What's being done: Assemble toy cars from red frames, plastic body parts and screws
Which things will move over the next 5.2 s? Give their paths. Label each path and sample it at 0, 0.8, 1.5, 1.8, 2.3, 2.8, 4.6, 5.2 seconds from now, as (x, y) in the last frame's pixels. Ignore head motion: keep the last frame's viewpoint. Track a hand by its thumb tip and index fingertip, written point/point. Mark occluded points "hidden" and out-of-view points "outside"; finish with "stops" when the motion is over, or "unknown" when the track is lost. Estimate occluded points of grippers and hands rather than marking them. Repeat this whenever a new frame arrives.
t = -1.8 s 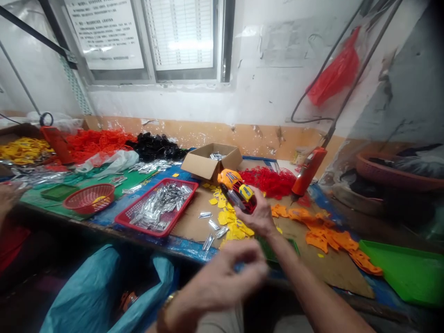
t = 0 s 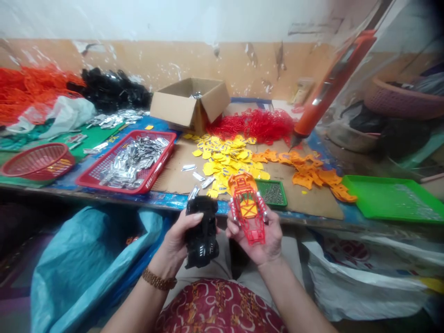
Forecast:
red and orange toy car body: (248, 208) (242, 208) (235, 209) (235, 210) (238, 207) (232, 207) (243, 209) (243, 209)
black toy car chassis: (201, 231) (214, 242) (210, 244) (210, 244) (218, 249) (218, 255) (219, 245) (219, 246)
left hand: (204, 215)/(210, 206) (226, 248)/(228, 216) (219, 243)/(222, 215) (220, 242)/(221, 216) (225, 254)/(230, 219) (227, 256)/(232, 221) (235, 267)/(233, 225) (233, 266)/(233, 226)
right hand: (264, 204)/(237, 206) (251, 208)/(238, 205) (244, 208)/(230, 210) (242, 208)/(228, 211) (244, 202)/(232, 206) (235, 202)/(226, 211) (257, 203)/(246, 202) (256, 203)/(246, 203)

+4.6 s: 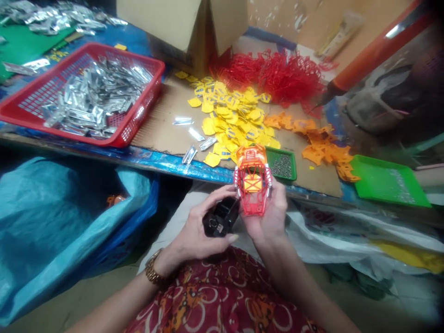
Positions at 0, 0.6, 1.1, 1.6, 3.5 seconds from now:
red and orange toy car body: (252, 180) (251, 180) (245, 182) (239, 185) (251, 183)
black toy car chassis: (221, 217) (221, 218) (219, 214) (216, 209) (239, 233)
left hand: (238, 241)/(241, 197) (236, 239)/(240, 198) (232, 233)/(233, 193) (231, 225)/(232, 186) (241, 249)/(259, 204)
right hand: (271, 174)/(256, 172) (267, 174)/(256, 173) (258, 182)/(239, 175) (241, 193)/(236, 180) (260, 187)/(243, 185)

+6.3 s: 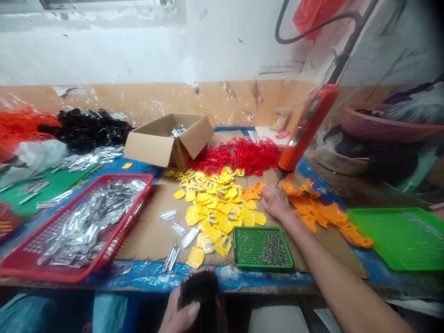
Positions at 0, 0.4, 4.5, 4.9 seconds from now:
black toy car chassis: (200, 298) (153, 255) hidden hidden
orange plastic body panel: hidden (283, 210) (273, 211) (270, 213)
left hand: (195, 292)/(210, 270) (160, 226)/(158, 222) unknown
right hand: (261, 195)/(261, 197) (286, 216)/(281, 213) (281, 216)/(277, 204) (278, 217)/(274, 205)

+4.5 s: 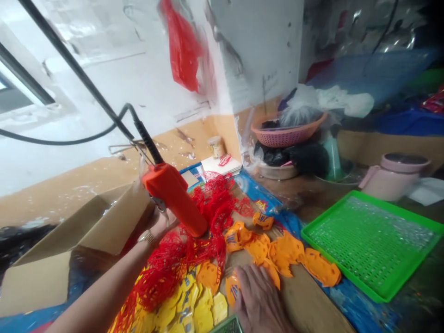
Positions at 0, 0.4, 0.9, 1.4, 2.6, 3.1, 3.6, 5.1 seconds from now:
orange plastic body panel: (232, 290) (233, 292) (234, 292) (240, 293) (225, 299) (226, 286) hidden hidden
right hand: (244, 290)/(234, 273) (244, 291)/(234, 273) (244, 289)/(235, 272) (245, 291)/(239, 276) (225, 272)/(226, 270) (217, 261)/(220, 254) unknown

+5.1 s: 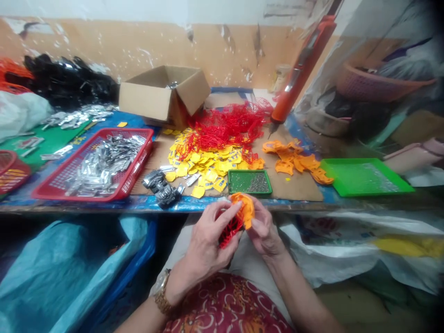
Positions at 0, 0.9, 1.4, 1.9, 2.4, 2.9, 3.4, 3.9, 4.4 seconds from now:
left hand: (236, 233)/(243, 205) (236, 237)/(245, 211) (236, 236)/(244, 211) (234, 237)/(244, 213) (241, 242)/(248, 214) (243, 237)/(249, 213) (244, 233)/(247, 211) (248, 228)/(251, 209) (243, 227)/(242, 211)
right hand: (249, 219)/(240, 196) (252, 226)/(242, 199) (251, 227)/(242, 200) (251, 229)/(240, 201) (247, 230)/(240, 202) (248, 224)/(240, 203) (247, 222)/(241, 204) (249, 218)/(244, 200) (240, 221)/(239, 199)

